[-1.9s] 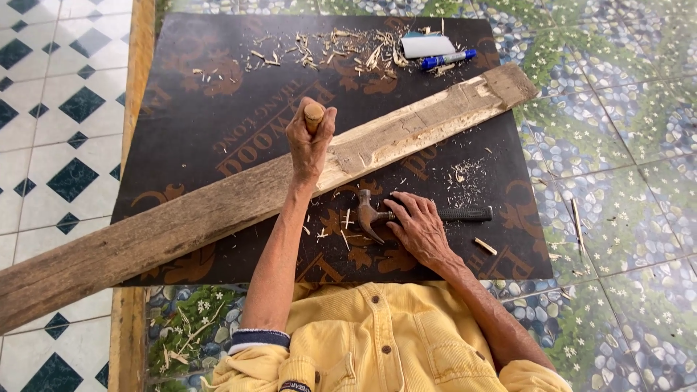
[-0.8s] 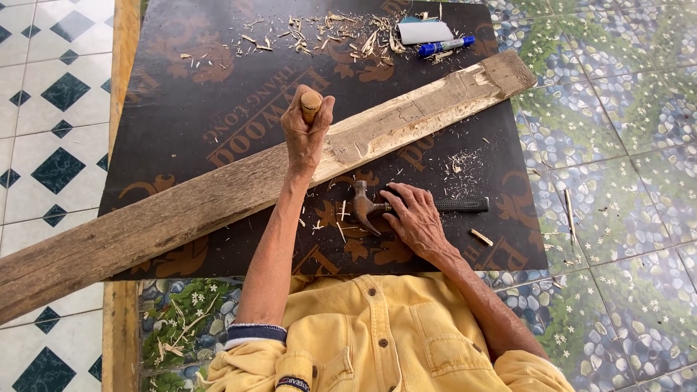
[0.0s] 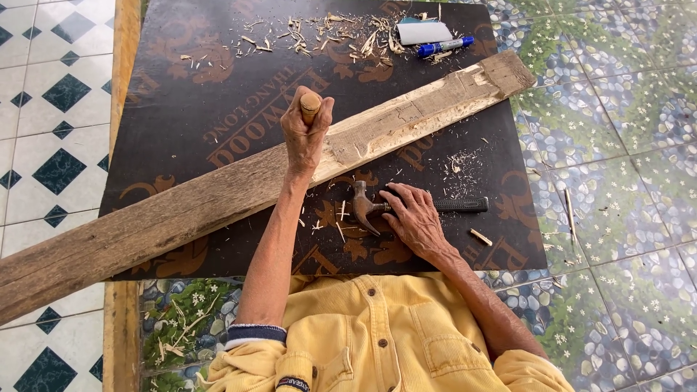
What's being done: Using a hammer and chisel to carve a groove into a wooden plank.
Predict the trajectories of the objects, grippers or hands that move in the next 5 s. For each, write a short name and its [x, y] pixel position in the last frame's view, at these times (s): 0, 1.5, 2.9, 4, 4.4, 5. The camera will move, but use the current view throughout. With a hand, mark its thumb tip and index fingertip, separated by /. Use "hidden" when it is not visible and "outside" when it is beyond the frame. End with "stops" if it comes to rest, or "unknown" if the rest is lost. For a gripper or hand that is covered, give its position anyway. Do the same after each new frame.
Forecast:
wooden-handled chisel: [309, 108] [309, 108] [310, 107] [309, 139] [301, 144] [307, 153]
left hand: [332, 100]/[322, 114] [330, 100]/[321, 114] [329, 98]/[322, 113] [347, 131]/[342, 123] [346, 133]/[333, 129] [352, 142]/[341, 139]

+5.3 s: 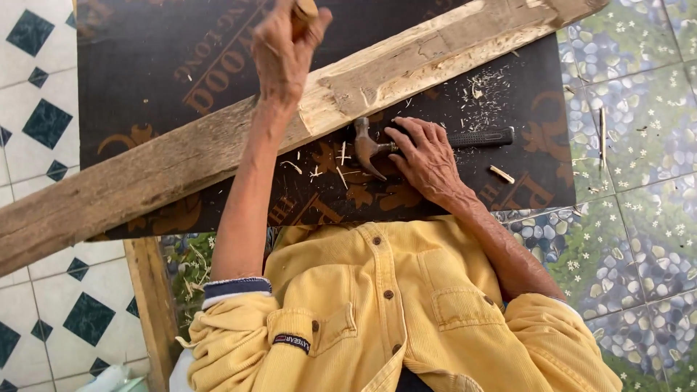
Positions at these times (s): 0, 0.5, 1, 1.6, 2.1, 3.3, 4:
wooden-handled chisel: [301, 22] [283, 63] [272, 38] [289, 21] [282, 22] [287, 26] [288, 25]
left hand: [327, 18]/[303, 4] [281, 14]/[289, 30] [290, 18]/[292, 17] [315, 3]/[306, 23] [307, 6]/[302, 32] stops
right hand: [391, 156]/[389, 129] [389, 154]/[387, 127] [389, 153]/[386, 128] [389, 155]/[387, 129] [368, 78]/outside [391, 164]/[387, 136] [398, 156]/[404, 126]

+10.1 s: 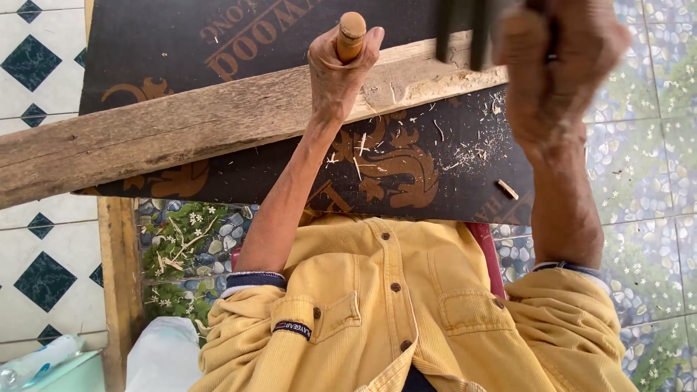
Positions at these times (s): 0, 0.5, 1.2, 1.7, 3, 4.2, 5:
wooden-handled chisel: [350, 39] [352, 47] [341, 52] [268, 82] [316, 53] [326, 163] [333, 119]
claw hammer with black grip: [501, 27] [529, 12] [452, 84] [462, 183] stops
left hand: [378, 38]/[363, 54] [381, 43]/[364, 63] [362, 53]/[357, 62] [288, 60]/[287, 71] [344, 40]/[333, 44] [357, 160]/[357, 150] [368, 116]/[365, 103]
right hand: [519, 14]/[504, 17] [548, 2]/[550, 59] [461, 105]/[454, 95] [449, 185]/[452, 170] [438, 184]/[449, 173] [441, 184]/[451, 172] [435, 184]/[450, 171]

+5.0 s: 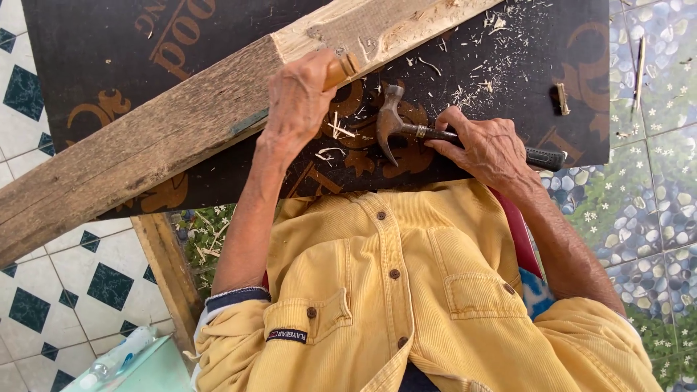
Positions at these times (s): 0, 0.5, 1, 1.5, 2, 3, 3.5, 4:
wooden-handled chisel: [300, 94] [330, 44] [307, 40] [293, 53] [294, 52] [267, 57] [263, 55] [260, 52]
left hand: [340, 80]/[331, 66] outside outside outside outside [319, 40]/[304, 16] [318, 38]/[298, 19] [316, 33]/[294, 15]

